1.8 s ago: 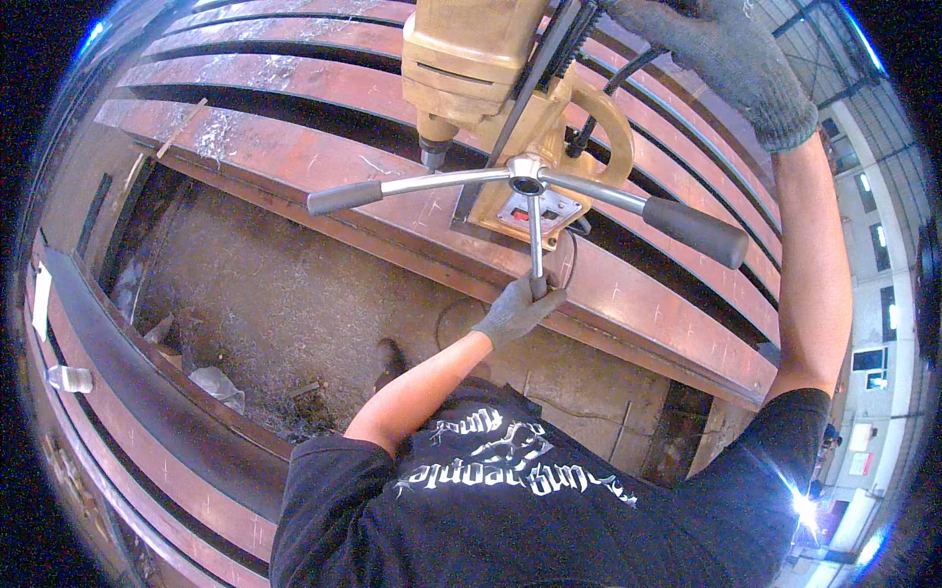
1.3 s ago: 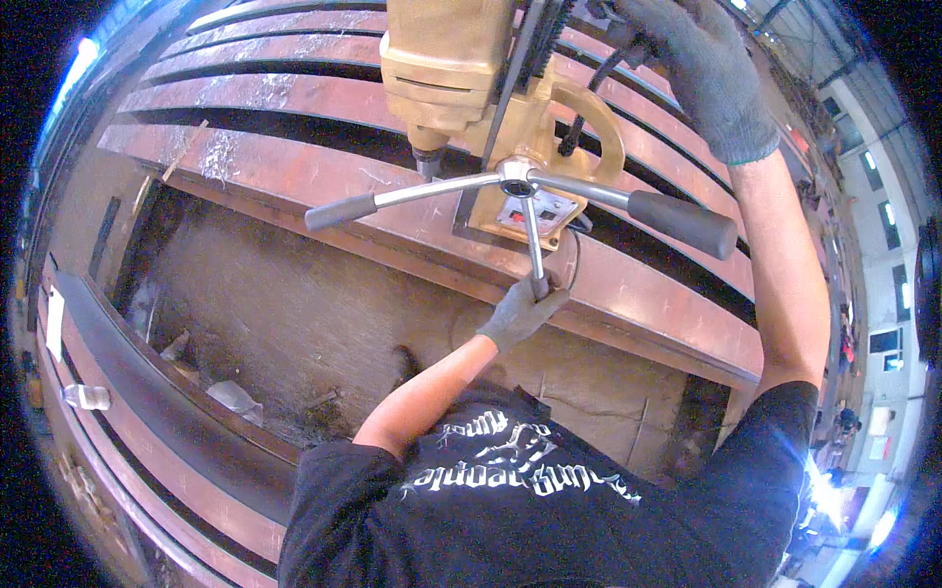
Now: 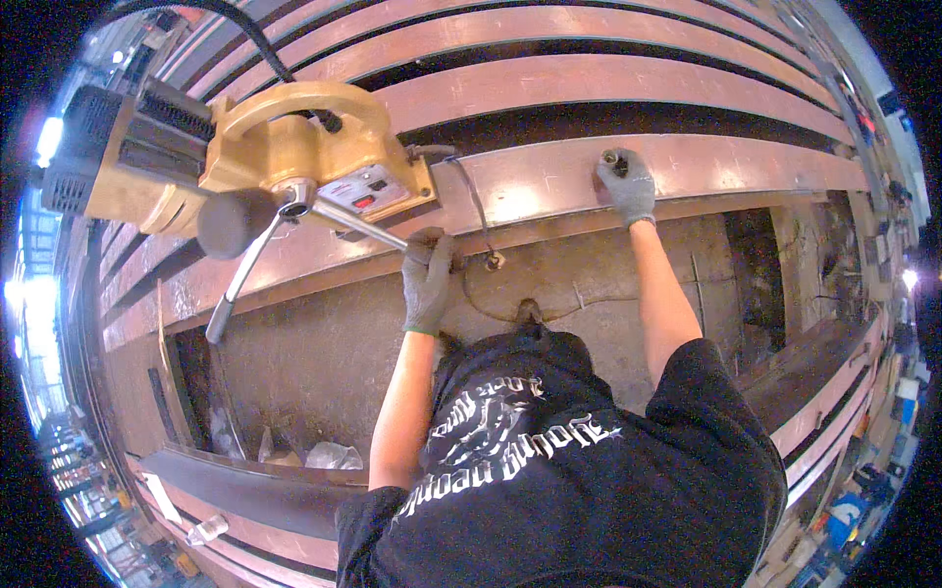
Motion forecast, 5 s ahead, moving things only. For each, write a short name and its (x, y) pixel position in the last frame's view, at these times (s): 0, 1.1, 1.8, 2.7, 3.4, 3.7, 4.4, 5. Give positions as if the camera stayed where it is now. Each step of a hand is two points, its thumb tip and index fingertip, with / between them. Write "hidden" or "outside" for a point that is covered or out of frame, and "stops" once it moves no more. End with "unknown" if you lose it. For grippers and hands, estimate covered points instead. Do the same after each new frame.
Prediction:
small open bottle with threaded neck: (615, 162) (389, 256) (397, 256) (358, 273) (370, 250) (367, 257) (367, 256) (375, 255)
three-spoke drill feed handle: (294, 200) (437, 114) (382, 158) (379, 164) (383, 171) (381, 169) (382, 170) (391, 163)
left hand: (448, 237)/(442, 232) (475, 259)/(478, 241) (386, 271)/(404, 243) (352, 282)/(368, 264) (373, 266)/(368, 231) (357, 275)/(357, 235) (362, 283)/(362, 251) (357, 258)/(334, 210)
right hand: (600, 163)/(615, 154) (377, 281)/(384, 238) (380, 281)/(394, 237) (382, 272)/(386, 231) (367, 272)/(367, 238) (369, 271)/(364, 233) (370, 270)/(363, 235) (375, 265)/(376, 236)

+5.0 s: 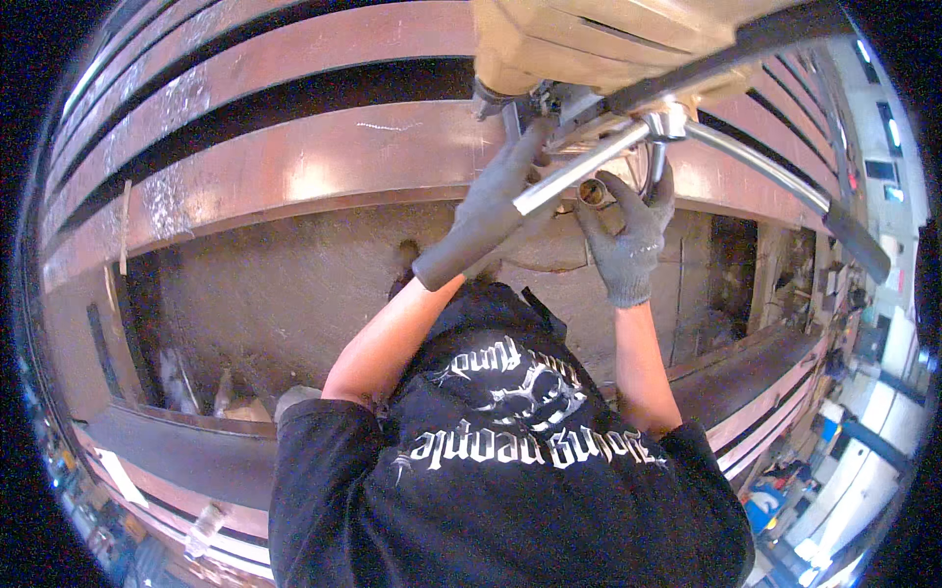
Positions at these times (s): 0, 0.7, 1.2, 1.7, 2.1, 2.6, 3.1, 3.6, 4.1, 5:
small open bottle with threaded neck: (593, 193) (603, 195) stops
three-spoke drill feed handle: (665, 121) (684, 127) (687, 126) stops
left hand: (557, 186)/(549, 123) (578, 190)/(574, 122) (584, 180)/(575, 122) (613, 185)/(610, 126) (569, 194)/(560, 131) (562, 193)/(545, 135) (577, 218)/(578, 184) (585, 219)/(589, 194) (556, 145)/(548, 96) (572, 124)/(556, 82)

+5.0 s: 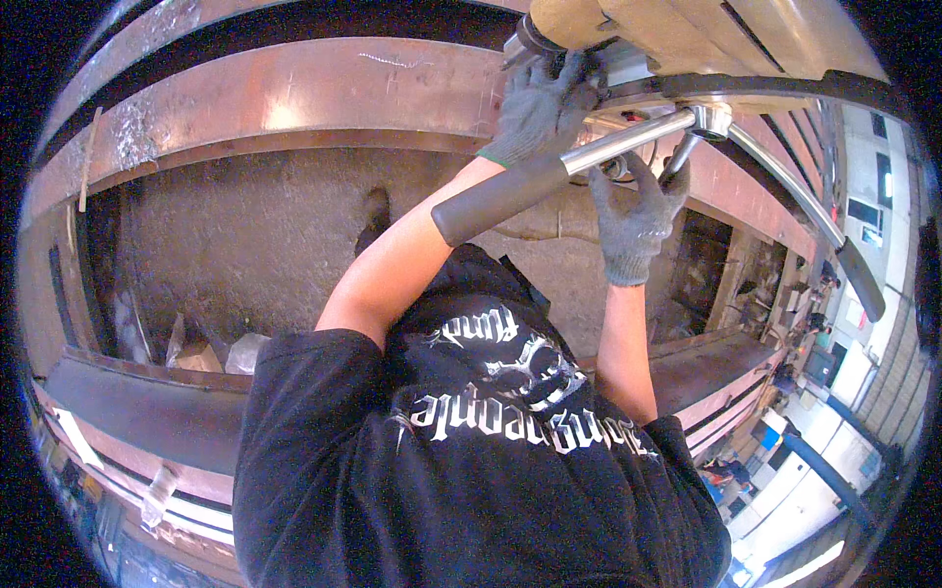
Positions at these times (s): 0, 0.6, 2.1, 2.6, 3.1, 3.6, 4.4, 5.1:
three-spoke drill feed handle: (711, 119) (705, 115) (696, 106) (701, 108) (699, 110) (698, 107) (694, 113) (689, 101)
left hand: (592, 94)/(584, 50) (615, 89)/(615, 58) (614, 98)/(609, 69) (612, 76)/(617, 73) (616, 102)/(600, 78) (621, 121)/(597, 80) (612, 82)/(620, 50) (585, 90)/(578, 56)

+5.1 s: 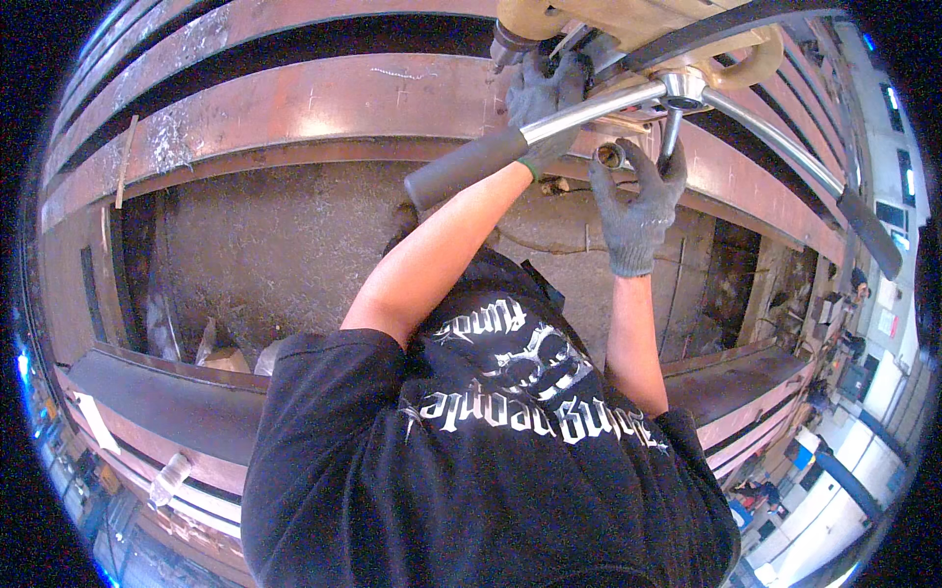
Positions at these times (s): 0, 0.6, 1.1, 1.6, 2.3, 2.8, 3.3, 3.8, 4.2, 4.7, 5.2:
small open bottle with threaded neck: (609, 156) (608, 162) (607, 162) (609, 159) (609, 160) (613, 161) (621, 165) (629, 171) (673, 242) (679, 302) (707, 339)
three-spoke drill feed handle: (681, 88) (676, 90) (681, 92) (686, 92) (685, 93) (687, 95) (703, 107) (665, 91) (613, 68) (559, 16) (521, 27)
left hand: (585, 91)/(578, 60) (586, 188)/(603, 161) (553, 127)/(555, 95) (584, 97)/(579, 66) (606, 80)/(600, 43) (596, 143)/(591, 96) (562, 157)/(545, 111) (478, 138)/(493, 162) (507, 187)/(495, 182) (559, 162)/(539, 173) (567, 161)/(551, 171)
right hand: (596, 163)/(626, 140) (596, 173)/(622, 142) (597, 166)/(625, 141) (597, 167)/(627, 143) (598, 165)/(626, 147) (600, 169)/(629, 148) (606, 171)/(634, 146) (618, 177)/(646, 155) (664, 243)/(697, 229) (674, 294)/(682, 293) (701, 332)/(710, 329)

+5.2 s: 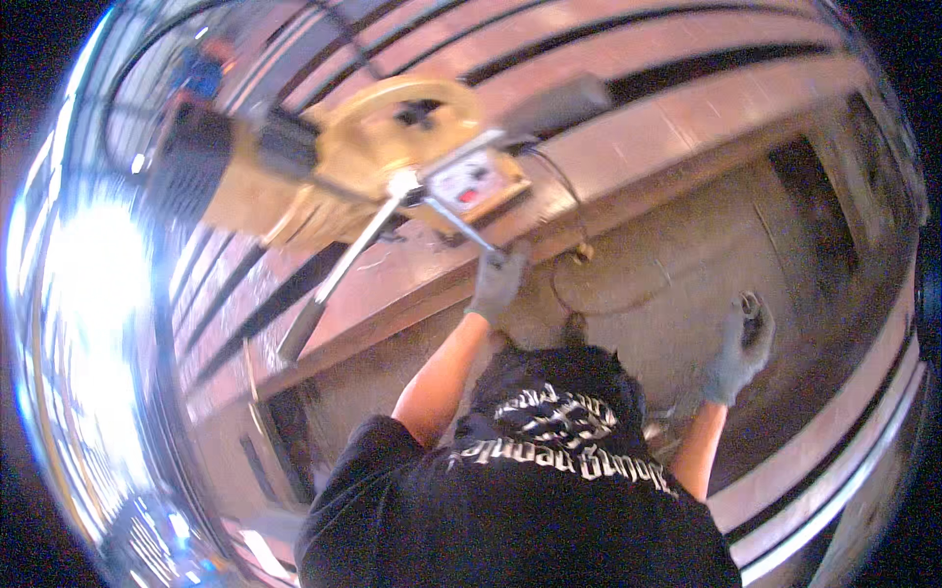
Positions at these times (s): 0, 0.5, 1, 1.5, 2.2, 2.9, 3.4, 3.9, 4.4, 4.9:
small open bottle with threaded neck: (751, 310) (645, 20) (283, 56) (280, 66) (266, 91) (269, 91) (268, 93) (272, 90) (297, 26) (792, 48)
three-spoke drill feed handle: (406, 187) (442, 184) (474, 182) (483, 181) (489, 177) (486, 176) (488, 176) (491, 176) (468, 185) (455, 190)
left hand: (516, 246)/(514, 262) (413, 309)/(398, 326) (482, 292)/(479, 294) (506, 281)/(504, 290) (510, 278)/(509, 289) (503, 277)/(505, 284) (505, 277)/(507, 287) (509, 280)/(511, 286) (509, 270)/(512, 286) (520, 268)/(513, 285)
right hand: (737, 307)/(750, 297) (629, 46)/outside (281, 80)/(290, 63) (285, 88)/(276, 65) (282, 115)/(254, 91) (286, 114)/(251, 89) (282, 116)/(249, 89) (287, 112)/(259, 88) (292, 74)/(286, 25) (767, 56)/(770, 15)

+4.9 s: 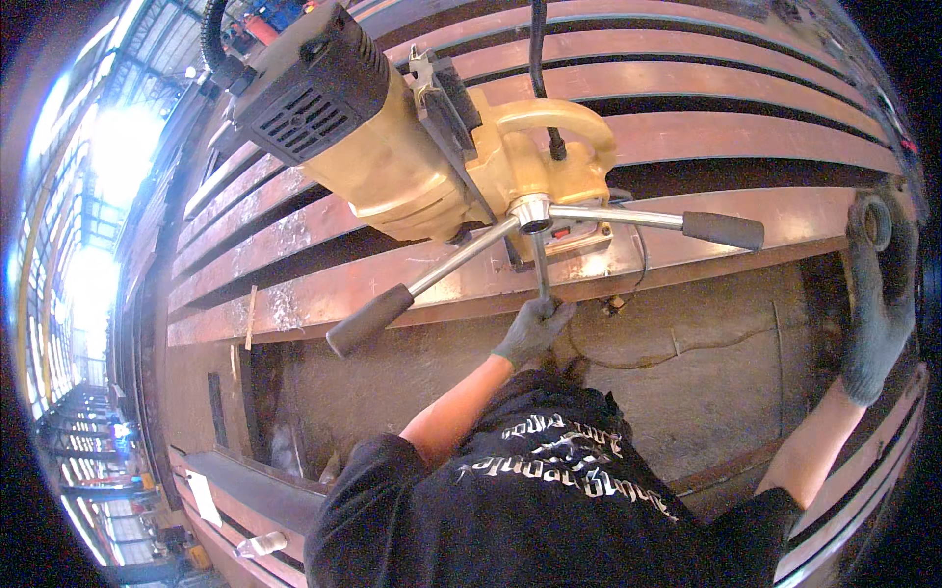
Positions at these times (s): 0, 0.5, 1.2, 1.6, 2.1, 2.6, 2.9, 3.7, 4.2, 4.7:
small open bottle with threaded neck: (877, 226) (836, 306) (823, 217) (824, 269) (832, 322) (822, 293) (818, 291) (819, 208) (524, 29) (421, 58)
three-spoke drill feed handle: (533, 215) (523, 213) (526, 214) (521, 219) (515, 219) (510, 216) (510, 216) (526, 212) (540, 214) (524, 216)
left hand: (571, 309)/(558, 322) (445, 329)/(417, 337) (421, 325)/(400, 330) (526, 326)/(524, 322) (662, 279)/(659, 286) (431, 337)/(409, 334) (467, 332)/(457, 324) (636, 294)/(638, 291) (509, 317)/(496, 328) (558, 312)/(548, 316)
right hand: (859, 226)/(872, 193) (829, 306)/(840, 293) (811, 224)/(822, 199) (812, 269)/(823, 253) (826, 318)/(834, 308) (813, 293)/(822, 280) (809, 291)/(818, 276) (806, 222)/(815, 184) (536, 66)/(501, 22) (445, 97)/(400, 58)

